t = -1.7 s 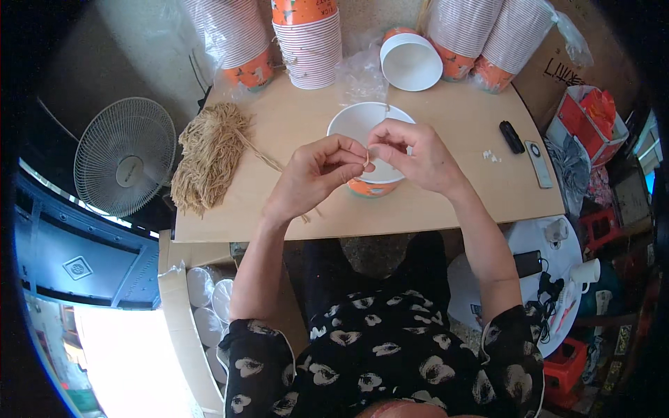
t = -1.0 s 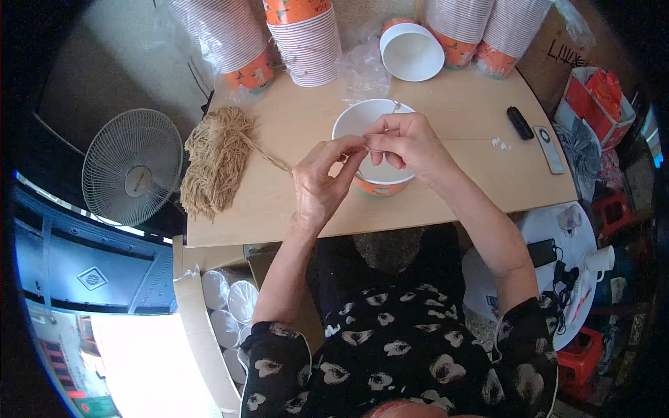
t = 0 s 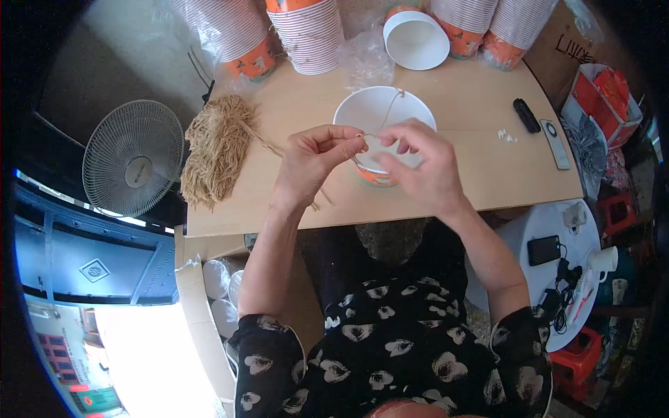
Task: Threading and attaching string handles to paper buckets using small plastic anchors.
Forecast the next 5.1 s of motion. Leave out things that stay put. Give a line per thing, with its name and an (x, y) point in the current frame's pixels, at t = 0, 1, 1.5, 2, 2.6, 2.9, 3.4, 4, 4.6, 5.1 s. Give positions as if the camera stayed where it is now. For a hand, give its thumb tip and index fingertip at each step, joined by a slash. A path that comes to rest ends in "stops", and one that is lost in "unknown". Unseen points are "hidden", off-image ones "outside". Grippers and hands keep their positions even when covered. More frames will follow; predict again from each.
left hand: (357, 145)/(358, 136) (361, 151)/(362, 145) (366, 154)/(366, 148) (370, 156)/(371, 151) (364, 151)/(367, 147) (363, 149)/(367, 146) (369, 156)/(370, 150) (368, 153)/(369, 145) (370, 159)/(370, 139) (375, 151)/(378, 146)
right hand: (381, 154)/(385, 138) (378, 154)/(381, 150) (379, 154)/(378, 150) (380, 151)/(379, 149) (385, 139)/(379, 134) (379, 149)/(377, 146) (382, 150)/(383, 150) (379, 150)/(376, 149) (381, 138)/(380, 142) (387, 131)/(386, 134)

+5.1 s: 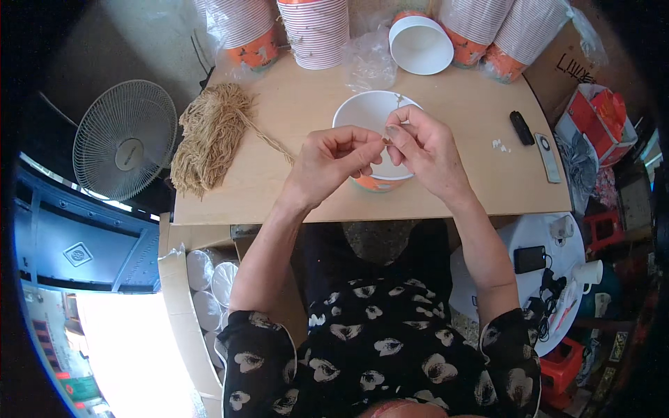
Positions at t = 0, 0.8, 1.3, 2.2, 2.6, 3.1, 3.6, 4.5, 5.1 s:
orange paper bucket: (379, 138) (389, 149) (383, 87) outside outside outside outside stops
orange paper bucket: (420, 45) (420, 45) (420, 45) (420, 45) (420, 45) (420, 45) (418, 50) (417, 60) (457, 102)
thin twine string: (387, 139) (422, 141) hidden hidden hidden hidden hidden hidden hidden
left hand: (376, 149)/(379, 144) (364, 186)/(362, 176) (324, 82)/(316, 75) outside (264, 13)/(271, 19) (298, 33)/(300, 34) (394, 52)/(386, 46) (365, 49)/(364, 43) (378, 101)/(383, 78)
right hand: (390, 130)/(388, 133) (445, 131)/(442, 134) (469, 102)/(468, 82) outside outside outside (445, 62)/(455, 65) (438, 102)/(456, 42) (452, 154)/(518, 102)

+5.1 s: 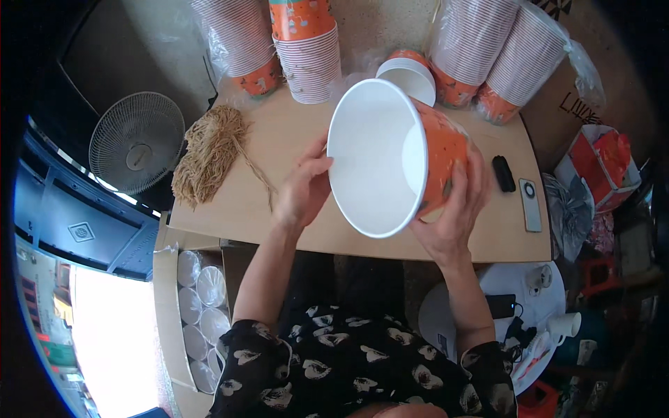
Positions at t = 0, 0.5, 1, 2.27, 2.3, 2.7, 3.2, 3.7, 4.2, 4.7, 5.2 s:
orange paper bucket: (395, 159) (366, 252) (365, 245) (329, 224) (329, 223) (294, 230) (271, 231) (262, 225) (302, 189) (352, 164) (352, 156)
left hand: (327, 154)/(340, 129) (323, 200)/(331, 158) (295, 179)/(335, 158) (301, 169)/(329, 168) (302, 169)/(330, 167) (309, 184)/(324, 173) (291, 187)/(299, 179) (283, 186)/(288, 182) (284, 178)/(295, 165) (294, 152)/(298, 145) (274, 209)/(271, 198)
right hand: (394, 205)/(453, 161) (399, 279)/(442, 299) (400, 307)/(447, 227) (349, 299)/(407, 228) (349, 299)/(407, 228) (332, 302)/(392, 225) (320, 306)/(371, 222) (315, 299)/(356, 218) (339, 246)/(369, 201) (360, 215)/(378, 190) (353, 230)/(364, 215)

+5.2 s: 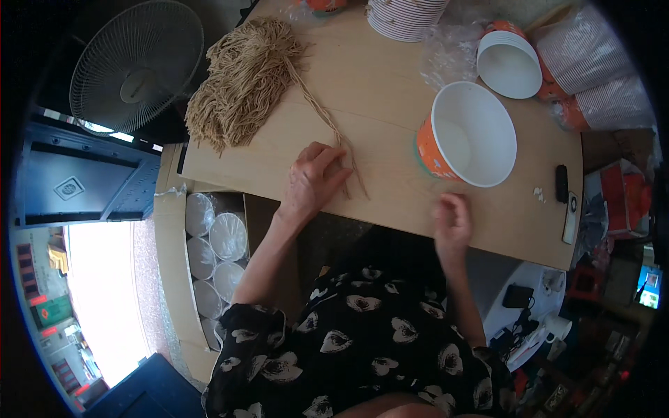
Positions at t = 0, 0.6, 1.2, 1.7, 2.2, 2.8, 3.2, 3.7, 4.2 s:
thin twine string: (353, 165) (349, 155) (351, 170) (350, 175) (350, 179) (378, 196) (455, 226) (471, 219) (465, 222)
thick twine strand: (329, 122) (293, 137) (295, 100) (293, 111) (291, 108) (291, 147) stops
left hand: (345, 168)/(343, 153) (293, 179)/(293, 173) (329, 118)/(320, 126) (319, 127)/(313, 131) (306, 129)/(305, 132) (408, 229)/(407, 222) (444, 225)/(443, 224) (459, 227)/(460, 224) (450, 214)/(455, 212)
right hand: (433, 207)/(448, 194) (372, 194)/(378, 194) (369, 195)/(374, 195) (364, 197)/(372, 199) (365, 202)/(372, 202) (416, 224)/(416, 205) (490, 221)/(486, 219) (464, 228)/(467, 212) (471, 218)/(473, 205)

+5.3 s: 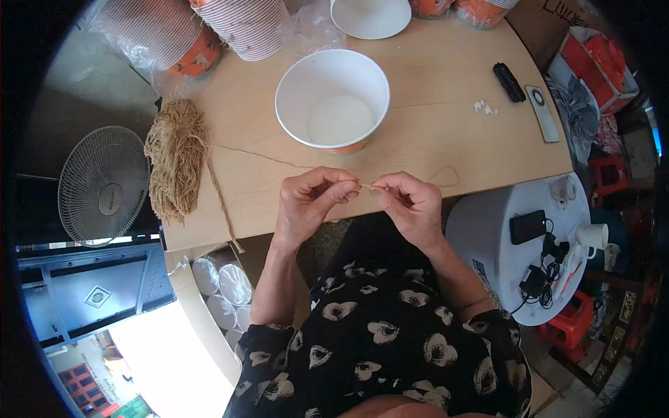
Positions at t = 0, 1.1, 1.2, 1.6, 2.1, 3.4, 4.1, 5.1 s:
thin twine string: (366, 187) (360, 189) (360, 186) (366, 159) (362, 154) (371, 127) (377, 120) (417, 132)
left hand: (348, 183)/(351, 176) (347, 176)/(352, 181) (340, 172)/(345, 176) (330, 176)/(333, 179) (322, 176)/(323, 179) (370, 130)/(371, 122) (365, 124)/(373, 115) (401, 122)/(403, 125)
right hand: (377, 192)/(377, 190) (369, 198)/(371, 193) (371, 194)/(373, 189) (372, 168)/(374, 166) (367, 163)/(370, 161) (368, 134)/(368, 128) (385, 105)/(377, 102) (419, 139)/(417, 129)

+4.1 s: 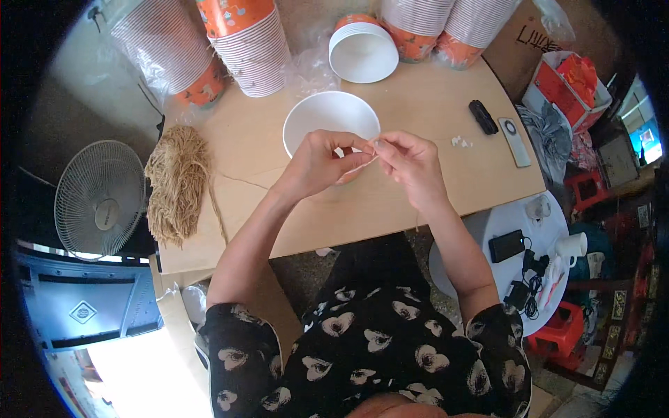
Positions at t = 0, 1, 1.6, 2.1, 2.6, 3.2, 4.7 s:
thin twine string: (371, 157) (404, 167) (398, 161) (398, 155) (395, 160) (403, 156) (399, 165)
left hand: (361, 160)/(367, 153) (391, 158)/(392, 160) (390, 158)/(396, 165) (387, 164)/(394, 154) (388, 166)/(393, 147) (388, 167)/(393, 160) (389, 161)/(392, 155)
right hand: (378, 144)/(371, 141) (405, 172)/(403, 164) (417, 160)/(415, 154) (406, 155)/(406, 151) (401, 158)/(397, 152) (415, 147)/(414, 144) (399, 161)/(398, 163)

